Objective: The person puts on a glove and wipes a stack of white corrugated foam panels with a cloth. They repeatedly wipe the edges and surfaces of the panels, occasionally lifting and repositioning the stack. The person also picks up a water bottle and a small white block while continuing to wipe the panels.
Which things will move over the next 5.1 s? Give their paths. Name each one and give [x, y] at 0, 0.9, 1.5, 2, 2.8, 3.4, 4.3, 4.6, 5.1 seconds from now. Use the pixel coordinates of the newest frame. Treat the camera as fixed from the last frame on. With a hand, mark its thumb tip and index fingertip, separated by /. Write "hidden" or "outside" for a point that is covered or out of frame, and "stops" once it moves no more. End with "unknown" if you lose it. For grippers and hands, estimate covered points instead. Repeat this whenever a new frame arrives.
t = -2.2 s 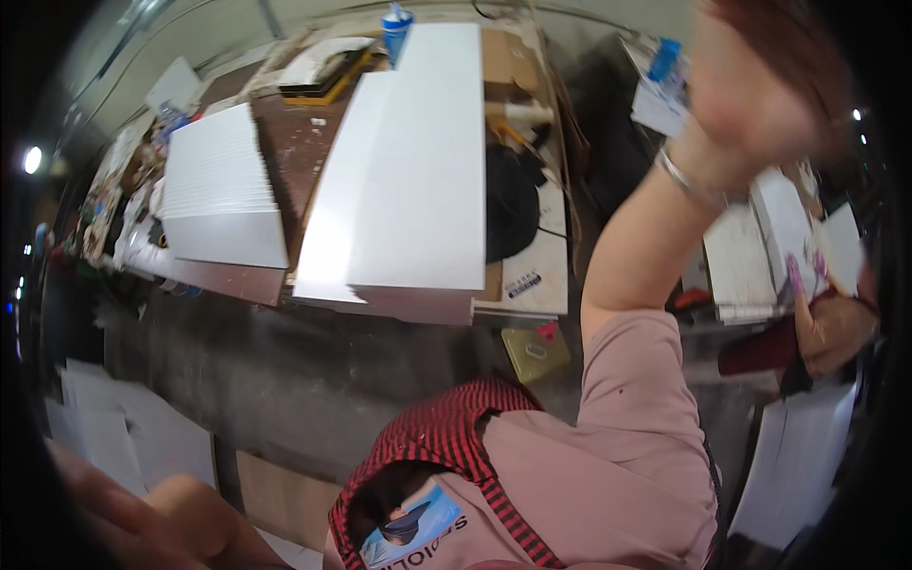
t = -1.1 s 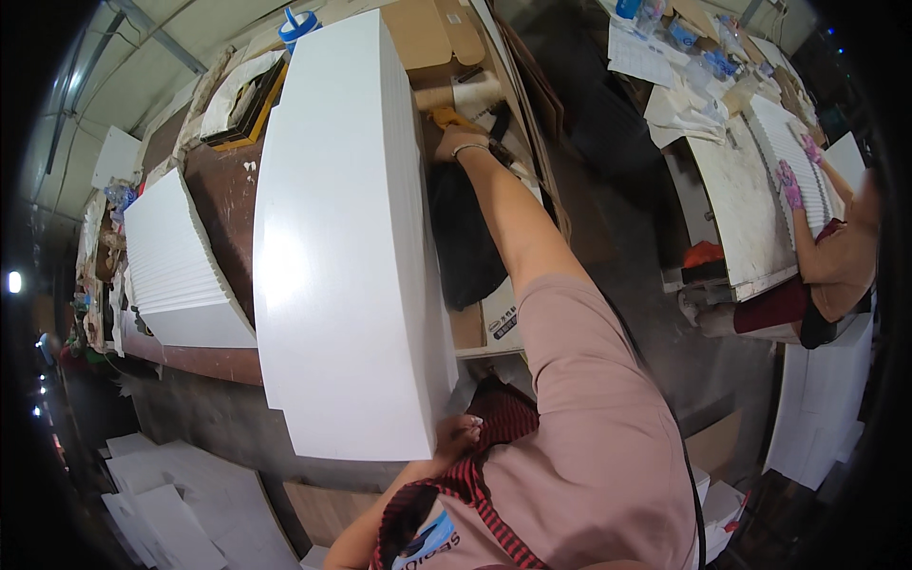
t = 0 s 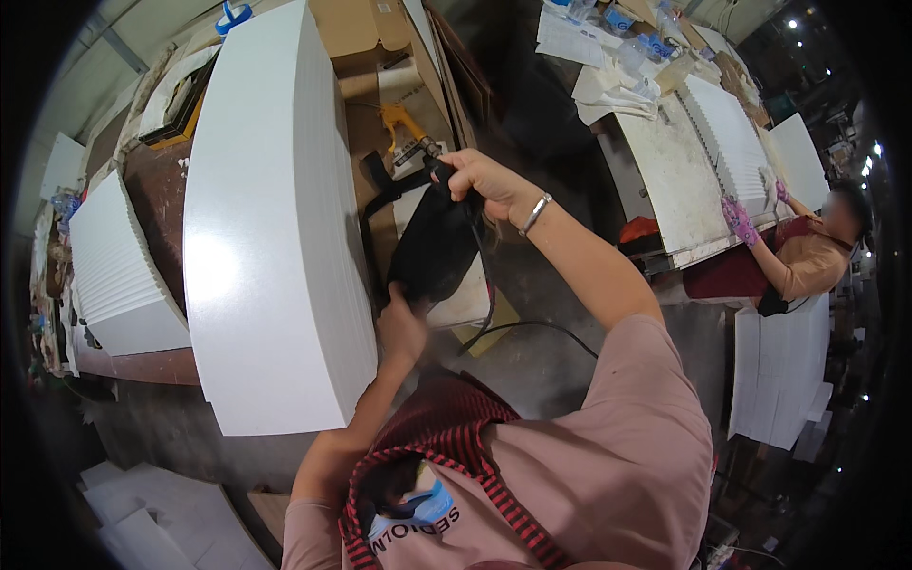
black waist pouch with strap: [433, 245] [448, 264] [493, 391] [499, 513] outside outside outside outside [403, 549]
left hand: [424, 299]/[402, 285] [407, 311]/[394, 298] [431, 305]/[431, 307] [450, 448]/[461, 433] [334, 569]/[334, 548] outside/[292, 569] [322, 569]/[312, 556] [301, 549]/[303, 543] [343, 541]/[340, 537]
right hand: [455, 196]/[438, 183] [467, 205]/[466, 206] [567, 250]/[573, 255] [669, 479]/[660, 448] outside/[374, 568] outside/[291, 559] outside outside/[323, 564] [444, 527]/[449, 524]

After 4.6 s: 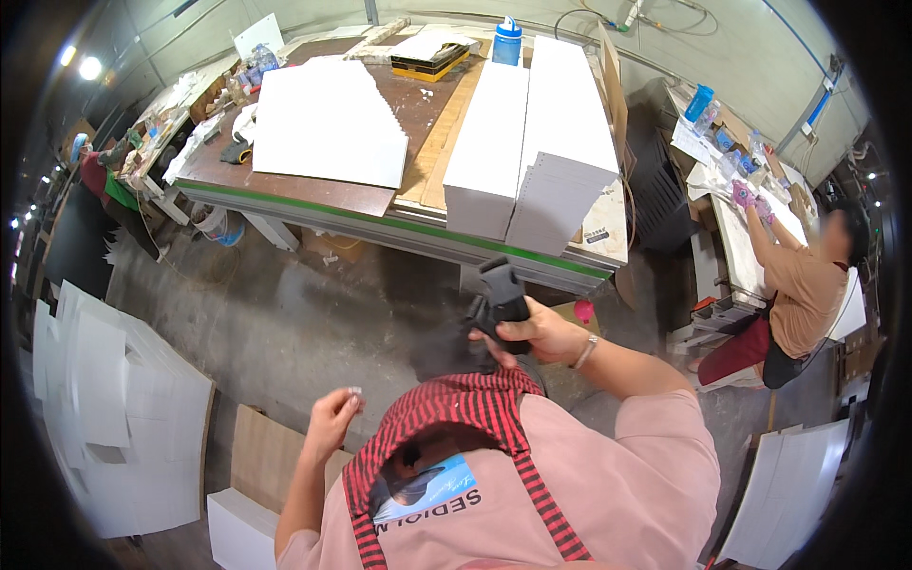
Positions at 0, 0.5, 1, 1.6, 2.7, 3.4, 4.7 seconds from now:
black waist pouch with strap: [477, 328] [543, 373] hidden hidden hidden hidden hidden
left hand: [356, 402]/[360, 400] [370, 451]/[367, 449] [375, 465]/[371, 461] [386, 486]/[382, 479] outside [360, 415]/[359, 410] [411, 404]/[412, 407]
right hand: [501, 324]/[478, 333] [560, 396]/[560, 402] [557, 410]/[565, 414] [560, 389]/[568, 399] [619, 398]/[622, 416] [429, 371]/[429, 393] [437, 399]/[429, 388]

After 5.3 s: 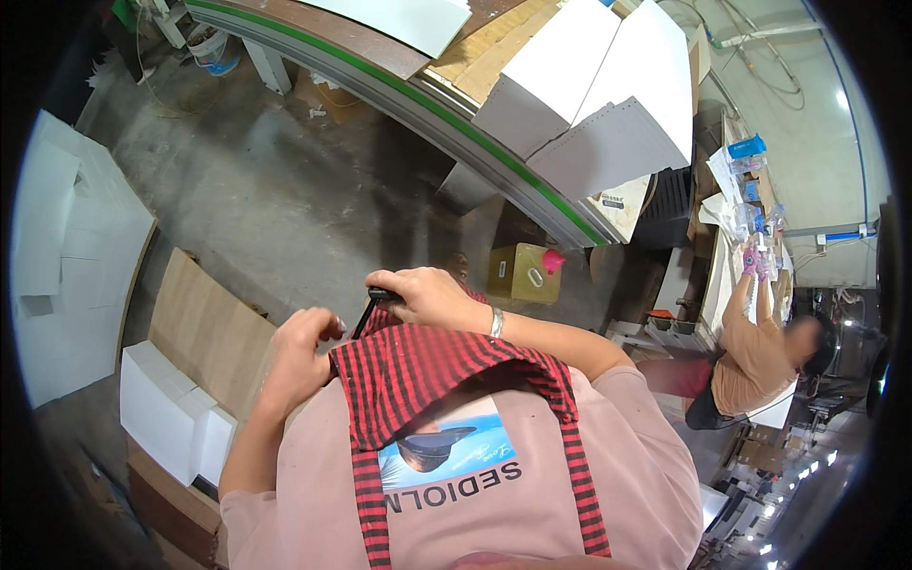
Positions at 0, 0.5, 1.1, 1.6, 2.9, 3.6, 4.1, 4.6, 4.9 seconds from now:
left hand: [353, 341]/[338, 331] [325, 351]/[327, 346] [284, 301]/[291, 294] [295, 313]/[291, 306] [397, 227]/[398, 230] [424, 249]/[419, 256] [442, 242]/[435, 249] [450, 240]/[443, 247] [448, 255]/[437, 259]
right hand: [378, 305]/[371, 282] [367, 299]/[360, 274] [382, 280]/[377, 252] [411, 285]/[408, 261] [636, 189]/[636, 195] [633, 155]/[630, 161] [629, 199]/[625, 203] [613, 171]/[610, 175] [611, 160]/[608, 166]

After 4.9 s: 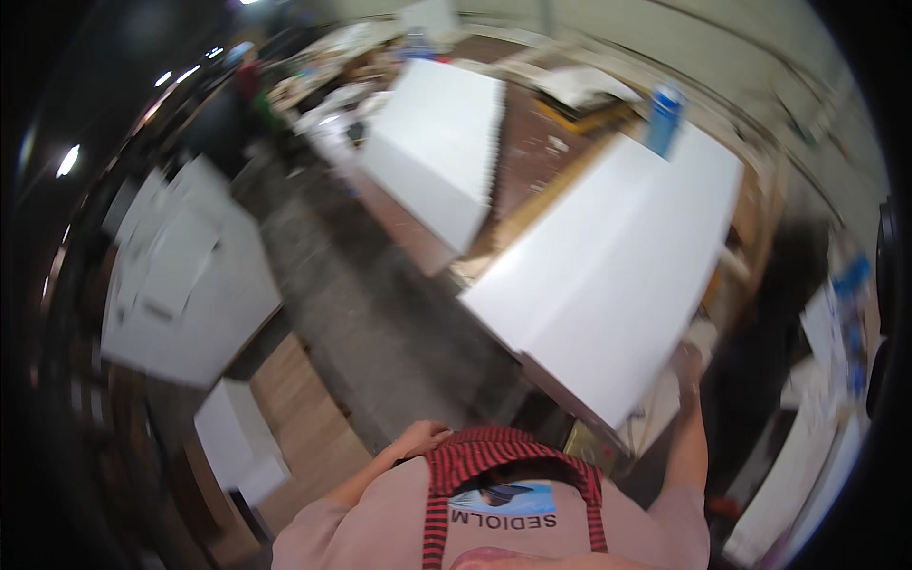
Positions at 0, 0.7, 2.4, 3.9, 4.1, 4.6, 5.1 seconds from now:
dark knit glove with yellow cuff: [350, 140] [350, 140] [339, 124] [310, 116] [314, 114] [334, 111] [327, 98]
left hand: [451, 432]/[448, 431] [416, 426]/[419, 426] [306, 249]/[311, 250] [330, 133]/[332, 131] [335, 136]/[335, 136] [344, 132]/[343, 130] [337, 140]/[338, 136]
right hand: [676, 343]/[676, 348] [692, 406]/[696, 404] [357, 137]/[355, 135] [330, 132]/[334, 127] [329, 136]/[329, 130] [346, 144]/[345, 144] [354, 108]/[350, 107]

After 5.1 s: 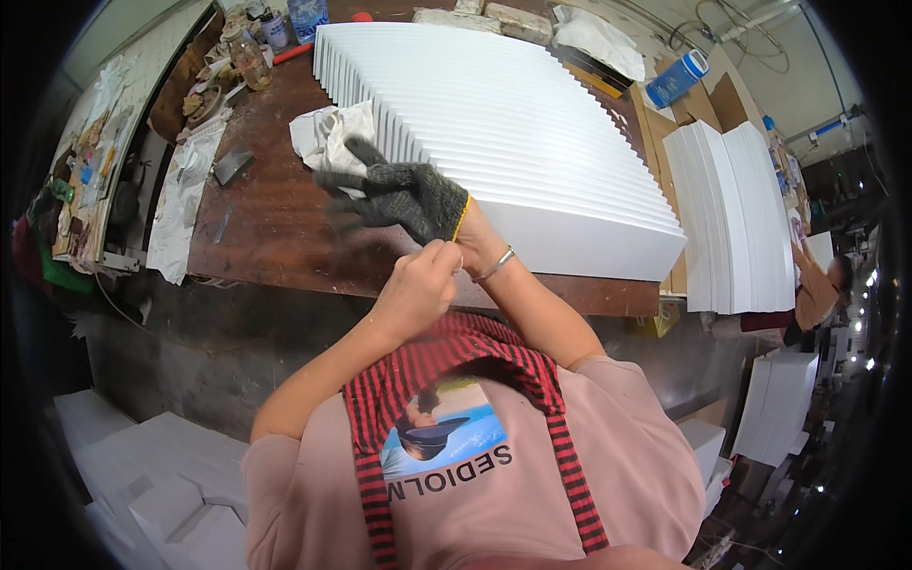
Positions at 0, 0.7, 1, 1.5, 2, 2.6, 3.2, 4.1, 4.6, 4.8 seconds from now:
dark knit glove with yellow cuff: [406, 197] [401, 193] [406, 177] [491, 155] [543, 201] stops
white wiping cloth: [331, 138] [331, 138] [331, 138] [331, 138] [350, 146] [350, 112] [332, 95] [319, 42] [327, 109] [361, 128]
left hand: [447, 271]/[449, 264] [446, 287]/[449, 282] [422, 268]/[422, 260] [361, 244]/[351, 240] [349, 151]/[337, 135] [367, 149]/[361, 120] [345, 134]/[348, 113] [324, 71]/[320, 53] [359, 138]/[351, 117] [351, 141]/[352, 130]
right hand: [414, 177]/[389, 178] [400, 125]/[339, 141] [352, 149]/[352, 111] [434, 155]/[459, 99] [500, 237]/[506, 162] [506, 243]/[507, 167] stops

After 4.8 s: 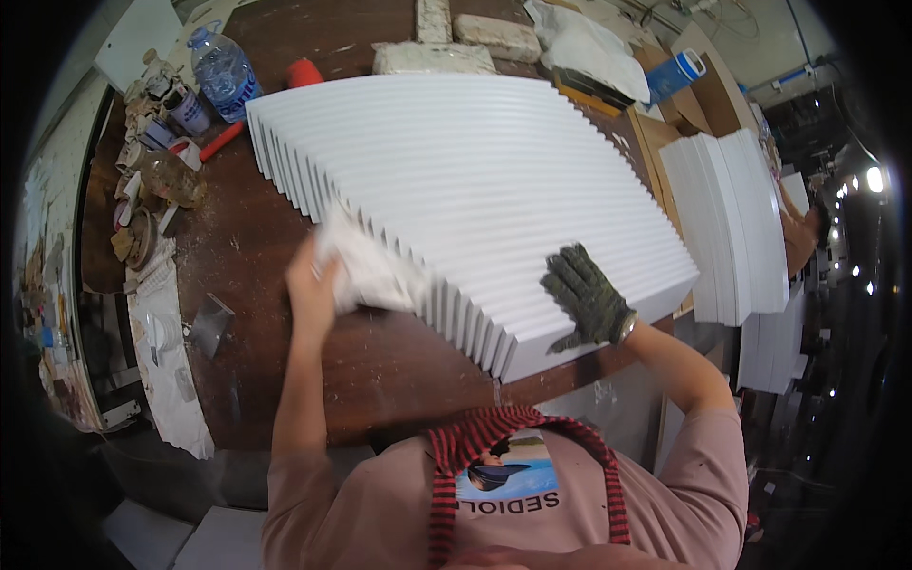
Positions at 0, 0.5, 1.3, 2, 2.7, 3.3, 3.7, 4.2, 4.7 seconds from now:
dark knit glove with yellow cuff: [586, 299] [585, 298] [572, 298] [653, 292] [647, 286] [690, 282] [663, 269] [657, 262] [660, 255]
white wiping cloth: [363, 266] [365, 249] [489, 356] [649, 267] [633, 206] [331, 306] stops
staggered stack of white panels: [477, 207] [477, 207] [477, 207] [477, 207] [477, 207] [486, 230] [456, 213] [458, 210] [470, 200]
left hand: [345, 265]/[339, 245] [355, 270]/[344, 243] [447, 365]/[437, 342] [576, 264]/[596, 246] [587, 215]/[598, 201] [377, 321]/[339, 313] [359, 343]/[364, 322] [373, 339]/[380, 320] [386, 336]/[380, 326]
right hand: [555, 350]/[547, 277] [553, 348]/[543, 273] [543, 342]/[539, 272] [618, 316]/[637, 244] [620, 310]/[634, 251] [694, 248]/[668, 247] [662, 235]/[636, 228] [646, 238]/[629, 232] [646, 232]/[635, 224]

